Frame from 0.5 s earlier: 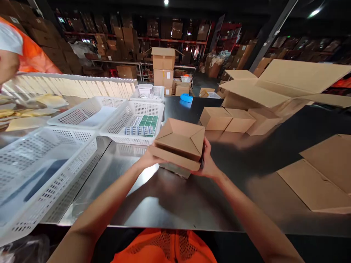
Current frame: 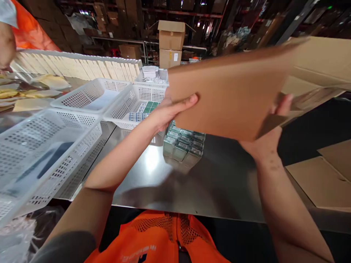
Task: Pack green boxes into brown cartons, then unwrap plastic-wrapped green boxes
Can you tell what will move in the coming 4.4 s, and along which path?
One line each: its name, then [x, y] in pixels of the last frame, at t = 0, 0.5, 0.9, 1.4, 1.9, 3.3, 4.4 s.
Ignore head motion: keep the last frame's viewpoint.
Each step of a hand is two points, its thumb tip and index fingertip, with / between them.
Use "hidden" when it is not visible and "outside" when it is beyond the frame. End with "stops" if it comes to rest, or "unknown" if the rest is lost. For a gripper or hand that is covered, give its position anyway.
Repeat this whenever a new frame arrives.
small brown carton: [233, 95] [235, 134] stops
green box: hidden [195, 156] [195, 156] [190, 158] [171, 182] [169, 186] [163, 195]
clear plastic wrap: hidden hidden hidden hidden [171, 183] [165, 178] [153, 189]
left hand: [195, 99]/[192, 92] [162, 141]/[157, 135] [156, 148]/[155, 145] [158, 150]/[157, 152] [161, 168]/[157, 165] [149, 168]/[150, 169] [141, 194]/[150, 181]

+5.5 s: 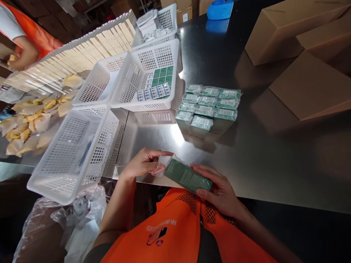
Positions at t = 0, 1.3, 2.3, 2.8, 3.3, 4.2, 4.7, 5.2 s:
green box: [187, 176] [186, 164] [164, 171] [165, 174] [152, 164] [138, 153] [133, 159] [133, 159]
green box: [201, 127] [201, 127] [201, 127] [201, 127] [201, 127] [201, 127] [203, 129] [208, 144]
clear plastic wrap: [175, 169] [188, 167] [169, 182] [169, 183] [156, 170] [133, 182] [121, 188] hidden
left hand: [169, 165]/[174, 157] [173, 169]/[166, 160] [168, 163]/[174, 165] [167, 164]/[170, 166] [153, 151]/[165, 155] unknown
right hand: [196, 189]/[195, 169] [199, 178]/[210, 188] unknown

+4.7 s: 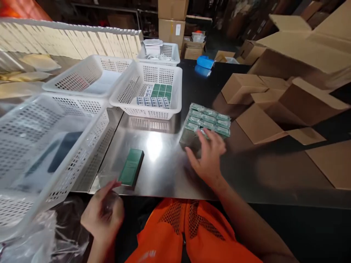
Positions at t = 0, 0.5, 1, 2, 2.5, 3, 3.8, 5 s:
green box: [206, 140] [208, 153] [189, 174] [182, 180] [181, 184] [182, 187] [171, 160] [141, 164]
clear plastic wrap: [109, 205] hidden hidden hidden hidden hidden [155, 186] [120, 204]
left hand: [118, 192]/[115, 179] [140, 175]/[130, 165] [174, 161]/[171, 150] [152, 173]/[152, 185] unknown
right hand: [186, 147]/[191, 132] [212, 159]/[221, 141] [189, 192]/[192, 170] [190, 195]/[185, 181] [192, 195]/[184, 180] [190, 199]/[179, 182] [178, 147]/[171, 141] [140, 181]/[143, 155]

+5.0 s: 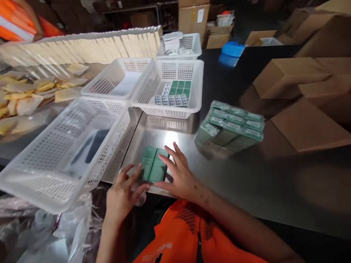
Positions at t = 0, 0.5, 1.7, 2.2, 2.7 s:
green box: [159, 166] [169, 167] stops
green box: [206, 135] [210, 149] [197, 168] [208, 172] [202, 188]
clear plastic wrap: [140, 197] [169, 198] [199, 200] [199, 205] [176, 194]
left hand: [146, 181]/[141, 165] [165, 177]/[159, 170] [187, 162]/[179, 148] [195, 163]/[198, 166] [181, 159]/[181, 158]
right hand: [158, 180]/[161, 154] [217, 151]/[211, 145] [207, 194]/[210, 190] unknown

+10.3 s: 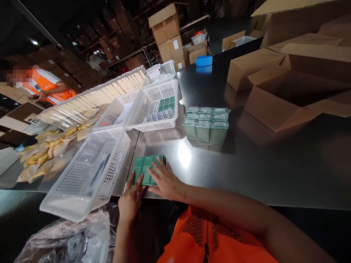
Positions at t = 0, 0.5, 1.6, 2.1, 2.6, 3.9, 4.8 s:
green box: [190, 129] [191, 127] [172, 169] [170, 170] [172, 170] [178, 166] [186, 164]
left hand: [141, 185]/[141, 175] [165, 182]/[168, 174] [171, 168]/[170, 162] [163, 170]/[167, 162] [160, 165]/[165, 161] [173, 169]/[176, 160] unknown
right hand: [148, 187]/[147, 167] [190, 128]/[184, 131] [192, 178]/[180, 170] [191, 183]/[181, 173] [192, 182]/[181, 172] [196, 181]/[190, 169] [183, 164]/[190, 148]

